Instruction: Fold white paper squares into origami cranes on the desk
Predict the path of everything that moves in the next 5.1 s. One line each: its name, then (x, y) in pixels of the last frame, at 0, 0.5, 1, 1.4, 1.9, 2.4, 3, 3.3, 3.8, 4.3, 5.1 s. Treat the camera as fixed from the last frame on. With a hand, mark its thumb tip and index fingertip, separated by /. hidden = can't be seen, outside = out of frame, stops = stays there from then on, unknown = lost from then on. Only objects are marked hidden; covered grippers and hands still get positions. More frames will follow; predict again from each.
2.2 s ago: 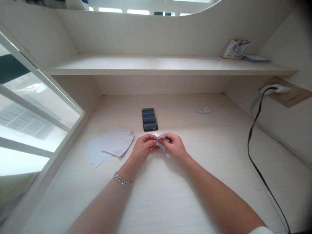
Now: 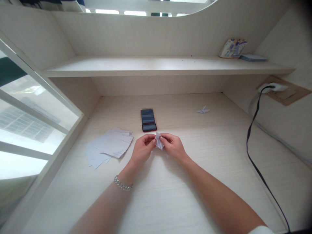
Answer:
partly folded white origami paper: (159, 142) (158, 142) (157, 143) (157, 148) (157, 151) (158, 151) (158, 151) (158, 151) (158, 151) (158, 151) (157, 141)
left hand: (158, 141)/(158, 137) (157, 139)/(158, 137) (157, 139)/(158, 139) (159, 144)/(160, 147) (159, 147)/(158, 151) (159, 147)/(158, 150) (158, 148)/(158, 153) (159, 148)/(158, 153) (160, 148)/(159, 151) (159, 147)/(159, 151) (156, 139)/(158, 138)
right hand: (161, 138)/(157, 136) (160, 138)/(157, 136) (160, 138)/(157, 139) (160, 140)/(159, 134) (160, 142)/(159, 139) (160, 141)/(159, 139) (161, 140)/(160, 137) (163, 137)/(161, 135) (160, 140)/(159, 137) (161, 138)/(159, 134) (157, 144)/(156, 137)

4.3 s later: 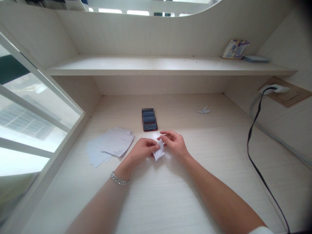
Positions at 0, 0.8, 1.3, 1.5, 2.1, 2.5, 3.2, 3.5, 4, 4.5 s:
partly folded white origami paper: (159, 150) (158, 140) (157, 138) (157, 138) (157, 144) stops
left hand: (160, 147)/(160, 150) (157, 138)/(159, 138) (157, 140)/(158, 136) (157, 140)/(157, 136) (157, 141)/(157, 139) (157, 142)/(157, 139) (158, 139)/(158, 138) (158, 140)/(158, 139) (157, 141)/(155, 141) (157, 141)/(156, 141)
right hand: (162, 138)/(160, 134) (158, 143)/(157, 137) (157, 146)/(156, 135) (157, 147)/(156, 135) (159, 141)/(158, 139) stops

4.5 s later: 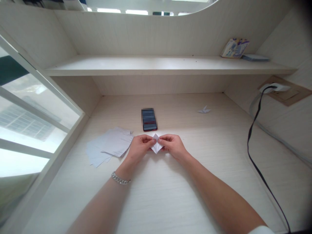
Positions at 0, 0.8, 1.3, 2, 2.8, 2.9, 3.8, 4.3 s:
partly folded white origami paper: (156, 144) (157, 145) (156, 145) (158, 139) (160, 141) (160, 139) (159, 140) (153, 138)
left hand: (156, 141)/(155, 141) (156, 142)/(155, 140) (156, 142)/(156, 138) (161, 143)/(159, 141) (161, 143)/(160, 145) (161, 142)/(159, 142) (152, 136)/(154, 137) (152, 137)/(152, 134)
right hand: (159, 141)/(158, 140) (160, 142)/(158, 139) (159, 143)/(159, 140) (160, 139)/(162, 135) (162, 136)/(160, 136) (161, 138)/(160, 137) (162, 137)/(161, 139) (156, 138)/(155, 137)

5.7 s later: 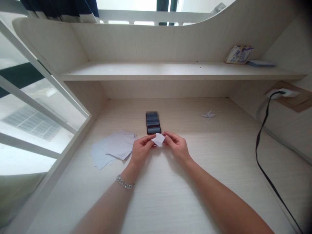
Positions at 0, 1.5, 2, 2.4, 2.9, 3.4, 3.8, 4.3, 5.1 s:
partly folded white origami paper: (158, 140) (158, 146) (157, 144) (160, 144) (159, 145) (158, 145) (157, 146) (157, 146) (159, 144)
left hand: (154, 141)/(156, 136) (161, 145)/(160, 142) (159, 141)/(158, 141) (159, 144)/(161, 142) (158, 148)/(160, 140) (158, 145)/(160, 141) (160, 142)/(160, 141) (161, 144)/(163, 144) (162, 143)/(163, 139)
right hand: (167, 138)/(163, 133) (163, 143)/(161, 141) (163, 140)/(161, 140) (164, 143)/(160, 143) (165, 144)/(161, 141) (163, 143)/(159, 143) (162, 142)/(159, 141) (161, 145)/(158, 142) (163, 141)/(161, 141)

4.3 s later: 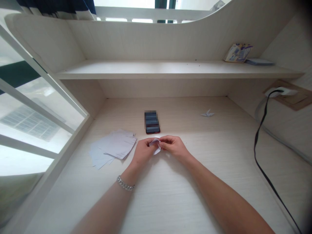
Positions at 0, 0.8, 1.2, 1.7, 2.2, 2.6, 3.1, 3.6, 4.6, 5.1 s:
left hand: (160, 143)/(162, 143) (161, 142)/(162, 138) (161, 143)/(160, 137) (163, 147)/(160, 137) (162, 149)/(160, 137) (163, 148)/(162, 137) (161, 143)/(161, 138) (162, 144)/(161, 139) (161, 145)/(161, 139) (159, 146)/(160, 138)

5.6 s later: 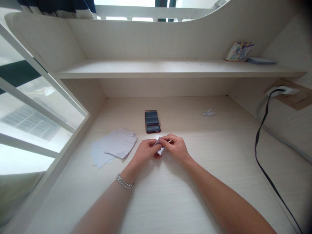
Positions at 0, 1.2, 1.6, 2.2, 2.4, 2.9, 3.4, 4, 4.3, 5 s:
left hand: (163, 145)/(164, 147) (160, 142)/(159, 140) (160, 140)/(160, 141) (157, 138)/(159, 139) (155, 136)/(159, 136) (158, 139)/(160, 137) (158, 139)/(160, 139) (160, 140)/(161, 142) (160, 141)/(160, 142) (159, 140)/(159, 140)

